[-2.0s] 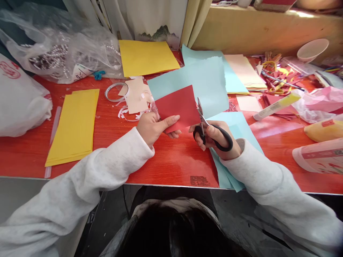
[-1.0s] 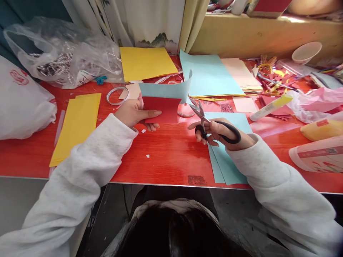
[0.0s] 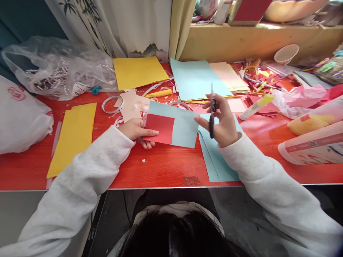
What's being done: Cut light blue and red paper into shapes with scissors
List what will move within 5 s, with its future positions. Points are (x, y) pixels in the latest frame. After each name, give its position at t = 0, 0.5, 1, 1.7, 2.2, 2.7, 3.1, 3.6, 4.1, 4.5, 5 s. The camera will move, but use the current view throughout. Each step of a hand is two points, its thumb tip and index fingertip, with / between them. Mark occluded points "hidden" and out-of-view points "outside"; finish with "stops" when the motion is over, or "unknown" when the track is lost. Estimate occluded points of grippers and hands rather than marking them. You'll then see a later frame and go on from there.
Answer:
black-handled scissors: (213, 111) (196, 120) (182, 132) (183, 131) (184, 131) (186, 132) (192, 131) (203, 129) (202, 129) (199, 124) (199, 123)
light blue paper with red square: (171, 126) (173, 136) (168, 139) stops
left hand: (161, 135)/(155, 138) (161, 141)/(151, 127) (170, 130)/(173, 130) (160, 119)/(163, 117) (169, 134)/(170, 134) (170, 133)/(170, 136) (169, 133)/(169, 136) (147, 108)/(150, 115) (149, 110)/(147, 117) (134, 107)/(133, 105) (127, 102)/(124, 111)
right hand: (195, 117)/(206, 95) (193, 124)/(195, 99) (190, 133)/(178, 111) (185, 135)/(182, 108) (185, 134)/(183, 109) (188, 131)/(188, 109) (186, 132)/(184, 123) (195, 124)/(200, 116) (195, 124)/(196, 114) (193, 124)/(197, 112) (194, 124)/(199, 109)

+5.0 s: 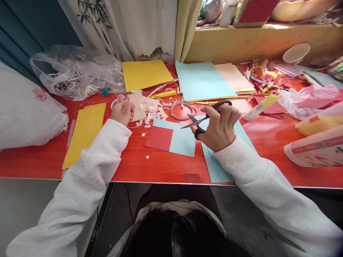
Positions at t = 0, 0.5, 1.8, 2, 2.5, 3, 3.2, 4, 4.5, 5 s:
left hand: (134, 101)/(131, 110) (142, 105)/(137, 106) unknown

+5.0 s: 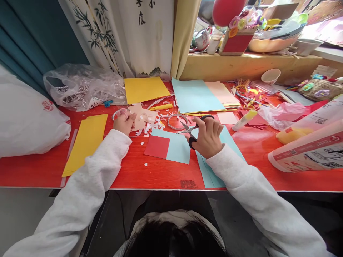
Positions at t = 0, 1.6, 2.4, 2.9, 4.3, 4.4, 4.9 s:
black-handled scissors: (192, 129) (191, 132) (191, 133) (192, 133) (195, 140) stops
left hand: (137, 115)/(134, 120) (141, 115)/(133, 102) (182, 133)/(180, 132) (178, 130)/(179, 132) (179, 148)/(182, 150) (177, 145)/(182, 146) (179, 149)/(182, 147)
right hand: (191, 134)/(194, 119) (186, 136)/(191, 117) (191, 136)/(192, 114) (192, 135)/(195, 114) (190, 135)/(191, 129) (190, 135)/(190, 130) (190, 135)/(188, 131)

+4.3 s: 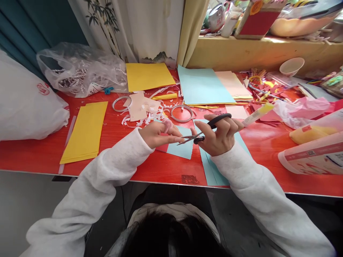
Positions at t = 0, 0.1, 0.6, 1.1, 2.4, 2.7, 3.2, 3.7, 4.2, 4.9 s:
black-handled scissors: (200, 133) (200, 133) (200, 133) (199, 133) (194, 148) (193, 148) (192, 148) (191, 148) (191, 150) (189, 150)
left hand: (182, 141)/(186, 144) (180, 138)/(186, 139) (182, 143)/(186, 141) (183, 142)/(183, 143) (184, 133)/(185, 135) (184, 134)/(185, 134) (183, 133)/(184, 136) (180, 130)/(179, 133) (180, 136)/(184, 134) (177, 128)/(176, 131)
right hand: (195, 128)/(197, 122) (195, 128)/(196, 123) (195, 128)/(193, 124) (194, 128)/(191, 124) (214, 129)/(175, 164) (211, 131)/(175, 164) (209, 134)/(176, 168) (206, 132)/(172, 164) (204, 135)/(169, 162) (200, 135)/(168, 164)

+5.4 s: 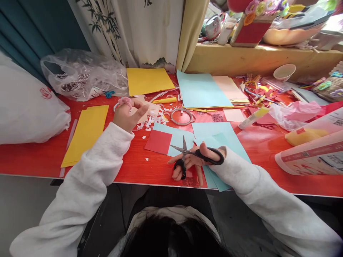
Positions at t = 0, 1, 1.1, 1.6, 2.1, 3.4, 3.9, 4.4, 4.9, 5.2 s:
black-handled scissors: (189, 153) (190, 154) (190, 154) (190, 153) (190, 153) (190, 139) (190, 138) (203, 125) (215, 126) (218, 124)
light blue paper with red square: (170, 141) (170, 141) (170, 141) (170, 141) (170, 141) (170, 141) (169, 139) (175, 104) (201, 115) (205, 112)
left hand: (146, 106)/(144, 111) (143, 105)/(138, 118) (145, 110)/(142, 114) unknown
right hand: (203, 142)/(171, 168) (203, 142)/(171, 165) (204, 142)/(171, 166) (203, 141)/(171, 164) (203, 141)/(171, 166) (194, 136)/(172, 142) (196, 136)/(173, 140) (195, 126)/(193, 120) (200, 122)/(202, 120) (204, 119)/(206, 119)

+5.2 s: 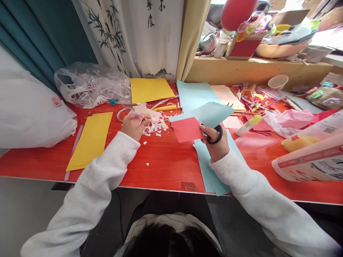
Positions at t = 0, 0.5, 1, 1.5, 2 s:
left hand: (150, 121)/(149, 117) (147, 123)/(146, 125) (151, 122)/(147, 125) (146, 125)/(145, 128) (142, 121)/(139, 125)

